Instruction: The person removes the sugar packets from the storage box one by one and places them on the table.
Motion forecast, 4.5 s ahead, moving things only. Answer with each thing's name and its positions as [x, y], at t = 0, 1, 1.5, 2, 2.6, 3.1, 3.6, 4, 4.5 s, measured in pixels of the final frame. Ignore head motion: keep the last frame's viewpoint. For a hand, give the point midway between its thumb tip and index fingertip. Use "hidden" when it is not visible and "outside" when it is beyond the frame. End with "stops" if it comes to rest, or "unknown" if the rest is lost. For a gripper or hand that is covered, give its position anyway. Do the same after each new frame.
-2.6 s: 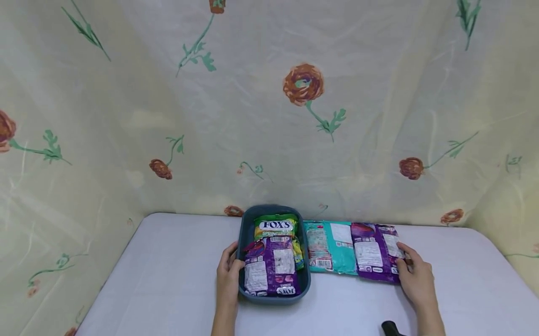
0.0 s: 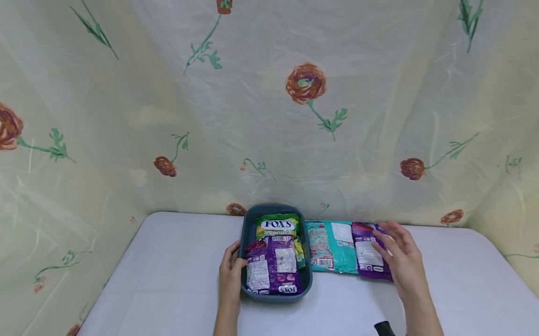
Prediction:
right hand: [388, 222] [355, 222] [337, 226] [322, 232] [308, 239] [302, 239] [299, 234] [300, 235] [296, 237]

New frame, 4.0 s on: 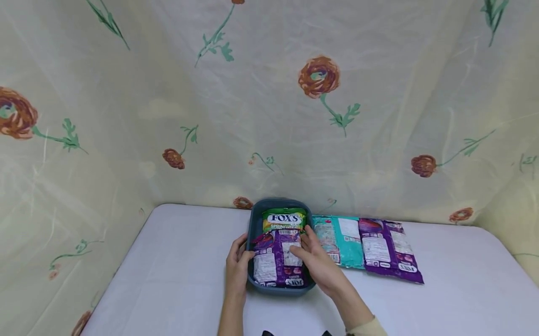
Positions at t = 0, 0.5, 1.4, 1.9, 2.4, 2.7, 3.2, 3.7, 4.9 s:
purple Fox's candy packet: [278, 259] [277, 256] [275, 255] [274, 254] [276, 254] [276, 254] [276, 252] [278, 250] [290, 251]
right hand: [308, 230] [304, 232] [295, 237] [294, 238] [296, 239] [296, 238] [298, 236] [300, 235] [318, 236]

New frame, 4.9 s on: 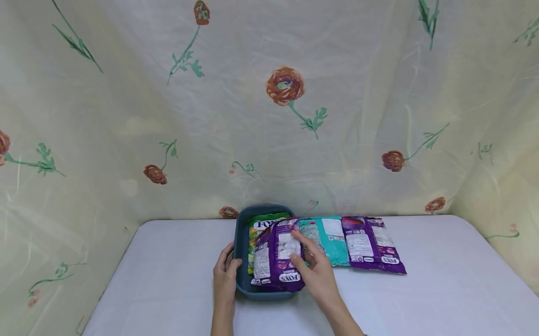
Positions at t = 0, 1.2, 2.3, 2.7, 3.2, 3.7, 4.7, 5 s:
purple Fox's candy packet: [277, 255] [300, 257] [314, 259] [320, 261] [324, 263] [330, 263] [331, 268] [331, 274]
right hand: [301, 237] [324, 236] [339, 239] [343, 239] [348, 241] [355, 242] [352, 246] [350, 252]

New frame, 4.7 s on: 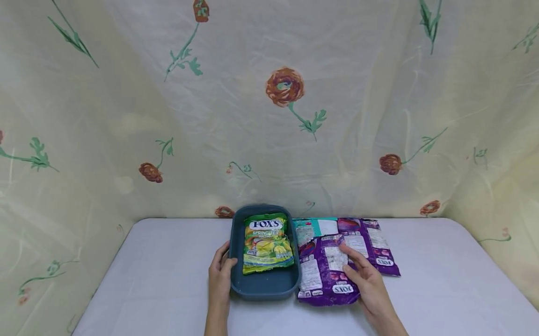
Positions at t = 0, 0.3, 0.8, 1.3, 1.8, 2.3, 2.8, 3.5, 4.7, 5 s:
purple Fox's candy packet: [326, 270] [326, 276] [325, 291] [325, 292] [325, 290] [324, 291] [319, 290] stops
right hand: [347, 249] [345, 254] [345, 267] [348, 268] [347, 267] [345, 268] [350, 261] [321, 257] [276, 237] [273, 235]

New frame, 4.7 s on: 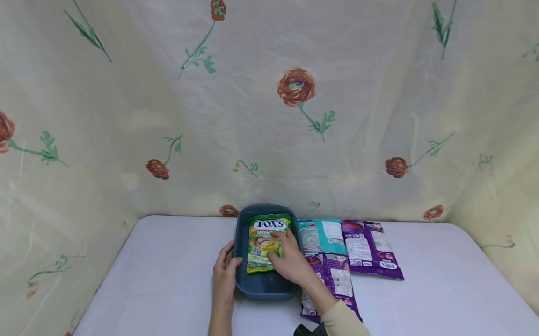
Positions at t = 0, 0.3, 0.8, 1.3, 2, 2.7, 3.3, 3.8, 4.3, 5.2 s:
green Fox's candy packet: [267, 243] [266, 243] [260, 241] [260, 244] [259, 248] [266, 247] [281, 243] [295, 248] [315, 253] [367, 282]
right hand: [280, 237] [278, 235] [282, 228] [279, 225] [279, 228] [288, 228] [305, 227] [318, 231] [339, 238] [386, 262]

